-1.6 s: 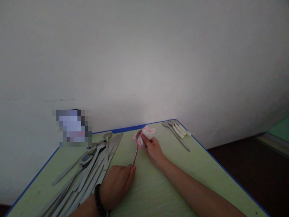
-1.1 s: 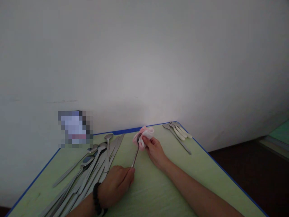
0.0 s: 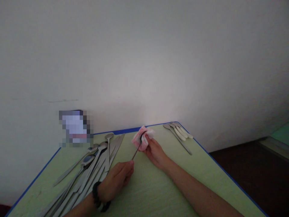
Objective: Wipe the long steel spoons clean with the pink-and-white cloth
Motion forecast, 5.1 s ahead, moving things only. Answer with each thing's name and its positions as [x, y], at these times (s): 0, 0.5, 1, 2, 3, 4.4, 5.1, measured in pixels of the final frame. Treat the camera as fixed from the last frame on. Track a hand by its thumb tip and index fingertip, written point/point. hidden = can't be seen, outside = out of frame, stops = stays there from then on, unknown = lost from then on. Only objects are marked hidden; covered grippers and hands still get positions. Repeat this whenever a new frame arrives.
long steel spoon: [135, 154] [134, 151] [134, 147] [137, 154] [137, 155] stops
pink-and-white cloth: [143, 137] [144, 135] [143, 137] [147, 137] [144, 138] [141, 142] [140, 144]
left hand: [135, 159]/[128, 176] [130, 155]/[126, 173] [132, 155]/[129, 168] [137, 163]/[132, 174] [137, 165]/[131, 180] [133, 170]/[128, 181] [134, 173]/[131, 180]
right hand: [146, 135]/[143, 135] [149, 132]/[143, 134] [148, 132]/[142, 133] [148, 131]/[143, 131] [145, 136]/[141, 140] [142, 138]/[139, 146] [144, 136]/[139, 148]

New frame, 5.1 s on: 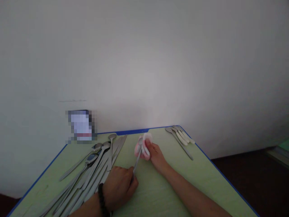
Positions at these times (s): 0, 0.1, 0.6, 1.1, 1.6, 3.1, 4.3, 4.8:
long steel spoon: [138, 159] [139, 159] [137, 156] [133, 149] [140, 150] [141, 147] stops
pink-and-white cloth: [143, 146] [145, 147] [146, 147] [143, 142] [146, 137] [149, 135] hidden hidden
left hand: [136, 174]/[133, 181] [136, 174]/[134, 179] [133, 172]/[130, 182] [136, 160]/[132, 181] [143, 155]/[139, 178] [140, 150]/[140, 163] stops
right hand: [147, 139]/[141, 150] [146, 140]/[141, 151] [150, 139]/[141, 149] [149, 136]/[141, 142] [151, 133]/[145, 139] [149, 134]/[146, 135] unknown

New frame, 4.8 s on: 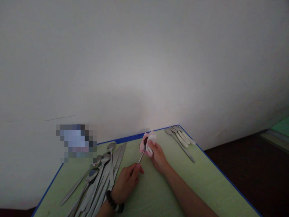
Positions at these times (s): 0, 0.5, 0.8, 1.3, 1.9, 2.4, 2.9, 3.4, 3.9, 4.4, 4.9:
pink-and-white cloth: hidden [149, 142] [148, 143] [148, 143] [148, 143] [148, 142] [148, 143] [148, 142] [139, 151] [145, 147] [149, 143]
left hand: [141, 163]/[142, 173] [141, 163]/[142, 174] [141, 163]/[142, 174] [141, 164]/[142, 174] [141, 163]/[142, 174] [141, 164]/[143, 174] [141, 164]/[142, 174] [141, 164]/[142, 175] [138, 162]/[140, 173] [139, 162]/[140, 175] [141, 166]/[139, 182]

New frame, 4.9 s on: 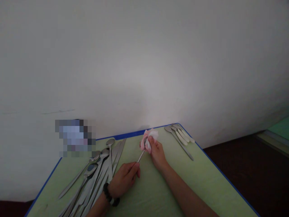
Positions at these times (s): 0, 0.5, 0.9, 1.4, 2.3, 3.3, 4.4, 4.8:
long steel spoon: [141, 155] [141, 153] [139, 152] [136, 153] [136, 151] [140, 150] [140, 151] [139, 152]
left hand: [140, 162]/[138, 177] [139, 159]/[139, 174] [135, 155]/[138, 170] [132, 151]/[133, 156] [129, 150]/[133, 153] [134, 153]/[138, 157] [136, 154]/[139, 151] [136, 155]/[139, 151]
right hand: [150, 137]/[145, 143] [145, 140]/[142, 142] [146, 141]/[143, 139] [146, 142]/[144, 139] [151, 134]/[146, 134] [155, 133]/[149, 133] [150, 142]/[150, 140] [152, 136]/[150, 134]

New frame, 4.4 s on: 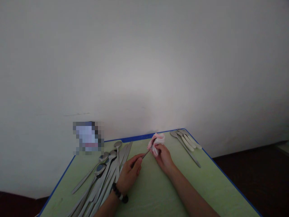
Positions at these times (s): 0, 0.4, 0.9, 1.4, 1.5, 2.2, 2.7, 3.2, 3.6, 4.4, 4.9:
long steel spoon: [146, 154] [145, 155] [145, 158] [145, 157] [146, 157] [144, 158] [142, 152] [142, 144] [143, 141] [142, 140] [144, 145]
pink-and-white cloth: [156, 143] [155, 143] [156, 144] [156, 144] [156, 144] [152, 145] [150, 140] [149, 137] [150, 134] [149, 135] [151, 139]
left hand: [143, 157]/[145, 155] [143, 157]/[145, 154] [143, 160]/[147, 157] [143, 160]/[146, 156] [143, 160]/[146, 156] [144, 164]/[141, 173] [143, 157]/[140, 160] [142, 148]/[139, 150] [143, 144]/[140, 147] [144, 143]/[139, 145] [144, 149]/[140, 151]
right hand: [155, 146]/[156, 144] [158, 140]/[156, 138] [153, 143]/[152, 143] [156, 141]/[152, 146] [156, 141]/[152, 146] [150, 141]/[149, 151] [149, 137]/[148, 148] [147, 134]/[148, 141] [148, 131]/[149, 138] [147, 134]/[150, 139] [149, 137]/[151, 142]

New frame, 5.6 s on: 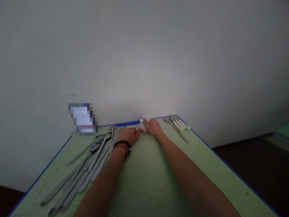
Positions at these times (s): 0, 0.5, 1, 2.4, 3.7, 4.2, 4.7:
long steel spoon: [138, 128] [143, 141] [144, 138] [142, 139] [143, 143] stops
left hand: [138, 130]/[135, 133] [142, 146]/[141, 151] [142, 146]/[143, 147] [140, 147]/[142, 137] [148, 156]/[148, 142] [144, 152]/[148, 142] [145, 153]/[147, 142]
right hand: [143, 119]/[146, 126] [147, 124]/[146, 134] [148, 123]/[147, 125] [147, 129]/[146, 125] [146, 126]/[145, 125] [147, 125]/[146, 126] [149, 128]/[148, 126]

